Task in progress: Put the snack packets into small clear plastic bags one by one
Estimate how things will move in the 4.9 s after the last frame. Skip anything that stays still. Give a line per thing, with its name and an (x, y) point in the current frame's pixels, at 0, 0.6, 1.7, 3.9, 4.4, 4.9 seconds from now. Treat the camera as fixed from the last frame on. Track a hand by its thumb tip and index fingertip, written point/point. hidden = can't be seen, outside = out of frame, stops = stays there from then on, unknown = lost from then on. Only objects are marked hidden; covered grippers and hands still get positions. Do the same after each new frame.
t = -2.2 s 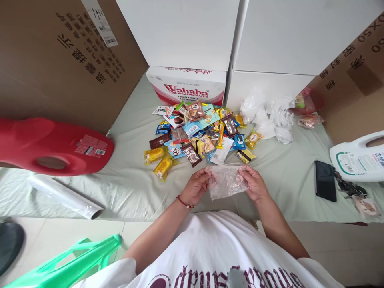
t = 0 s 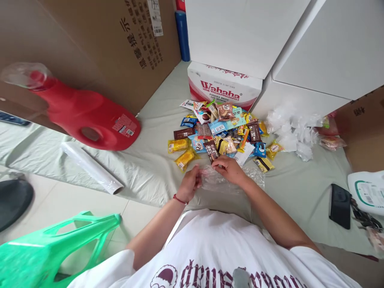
clear plastic wrap sheet: (221, 178) (222, 180) (243, 189) (245, 189) (237, 193) (236, 192)
left hand: (201, 163)/(205, 175) (199, 166)/(195, 168) (229, 181)/(225, 169) (223, 174)/(227, 170) (222, 176)/(223, 163) (222, 177)/(221, 163)
right hand: (214, 167)/(211, 169) (242, 197)/(235, 199) (262, 188)/(262, 181) unknown

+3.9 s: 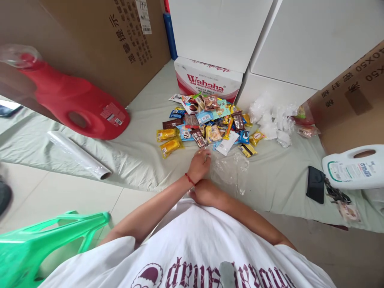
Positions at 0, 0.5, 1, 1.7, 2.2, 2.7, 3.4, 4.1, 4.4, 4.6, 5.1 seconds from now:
clear plastic wrap sheet: (229, 171) (222, 175) (221, 175) (213, 175) (217, 175) (217, 177) (214, 176) (212, 173) (215, 165) (212, 161) (215, 161)
white snack packet: (227, 143) (227, 143) (229, 148) (211, 166) (225, 165) stops
pale green snack packet: (220, 114) (220, 114) (220, 114) (220, 114) (220, 114) (227, 115) (211, 162) (215, 158) stops
left hand: (208, 158)/(213, 156) (208, 160)/(209, 150) (208, 162)/(208, 150) (200, 160)/(204, 149) (199, 162)/(199, 150) (198, 161)/(200, 150) (198, 161)/(200, 149) (186, 198)/(193, 178) (187, 172)/(190, 175) (187, 148)/(190, 160) (190, 148)/(185, 145)

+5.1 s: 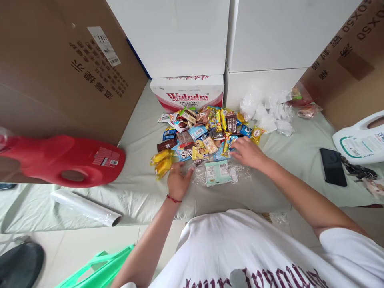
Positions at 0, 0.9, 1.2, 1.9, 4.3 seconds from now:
clear plastic wrap sheet: (221, 173) (225, 177) (224, 175) (227, 178) (312, 117)
pale green snack packet: (217, 173) (214, 177) (213, 177) (222, 177) (312, 117)
left hand: (192, 167)/(186, 165) (200, 181)/(205, 177) (199, 174)/(194, 172) (216, 179)/(219, 179) (170, 174)/(161, 160)
right hand: (231, 153)/(231, 148) (225, 187)/(211, 183) (226, 187)/(210, 185) (242, 170)/(245, 163) (289, 155)/(287, 151)

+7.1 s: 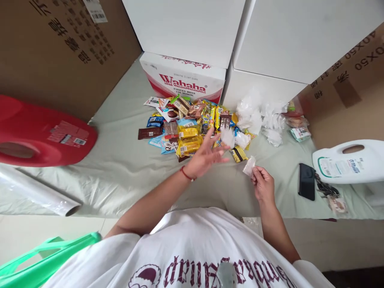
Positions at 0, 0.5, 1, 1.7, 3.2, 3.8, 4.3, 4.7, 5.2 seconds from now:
crumpled plastic wrap piece: (227, 137) (242, 140) stops
clear plastic wrap sheet: (250, 166) (228, 173) (221, 171) (225, 172) (215, 176) (207, 175) (200, 173) (190, 165) (202, 174)
left hand: (222, 152)/(217, 130) (229, 176)/(225, 176) (209, 168)/(205, 169) (210, 169)/(206, 171) (199, 160)/(202, 169) (195, 159)/(197, 164) (187, 160)/(197, 155) (178, 157)/(183, 147) (186, 160)/(194, 152)
right hand: (253, 167)/(253, 168) (230, 175)/(231, 176) (237, 171)/(239, 174) (243, 168)/(244, 170) (234, 175)/(234, 174) (247, 170)/(244, 169) (221, 171)/(221, 172) (212, 172)/(212, 169) (218, 166)/(217, 156)

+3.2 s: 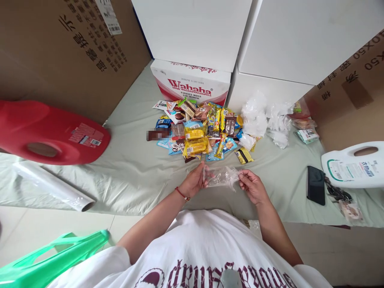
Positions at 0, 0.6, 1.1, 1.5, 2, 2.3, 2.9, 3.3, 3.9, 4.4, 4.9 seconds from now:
clear plastic wrap sheet: (221, 177) (213, 175) (206, 173) (197, 165) (208, 174) (212, 172) (238, 195) (246, 199) (265, 207) (222, 179) (224, 185)
left hand: (205, 160)/(208, 170) (202, 159)/(204, 164) (194, 160)/(203, 155) (185, 157)/(190, 148) (193, 160)/(200, 153) (187, 162)/(198, 156) (217, 193)/(225, 175) (203, 180)/(204, 177) (249, 203)/(249, 202) (193, 175)/(191, 175) (202, 197)/(203, 194)
right hand: (239, 176)/(240, 175) (253, 171)/(250, 170) (227, 172)/(227, 172) (217, 172)/(218, 170) (224, 166)/(223, 156) (241, 162)/(240, 159) (225, 177)/(219, 168) (238, 197)/(228, 201) (288, 196)/(267, 193) (252, 189)/(247, 193) (226, 184)/(218, 168)

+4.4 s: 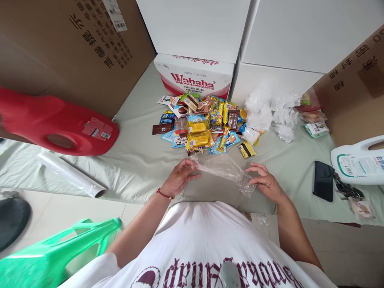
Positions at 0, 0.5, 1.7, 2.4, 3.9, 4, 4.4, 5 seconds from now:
crumpled plastic wrap piece: (251, 135) (251, 135) (251, 135) (251, 135) (251, 135) (257, 141) (250, 155) hidden
clear plastic wrap sheet: (223, 171) (225, 177) (216, 190) (236, 184) (234, 179) (232, 180) (224, 185) (223, 182)
yellow and black snack packet: (247, 150) (247, 150) (247, 150) (247, 150) (267, 153) (268, 154) (219, 172) (219, 172)
orange and yellow snack stick: (223, 139) (223, 139) (223, 139) (223, 139) (223, 139) (223, 139) (223, 139) (236, 132)
left hand: (195, 167)/(193, 167) (202, 187)/(204, 184) (191, 171)/(189, 171) (216, 187)/(220, 177) (206, 168)/(208, 157) stops
right hand: (254, 182)/(248, 186) (227, 176)/(219, 160) (248, 171)/(251, 169) (255, 169)/(255, 170) (263, 155)/(270, 149) (260, 159)/(268, 149) (223, 167)/(222, 160) (235, 133)/(237, 128)

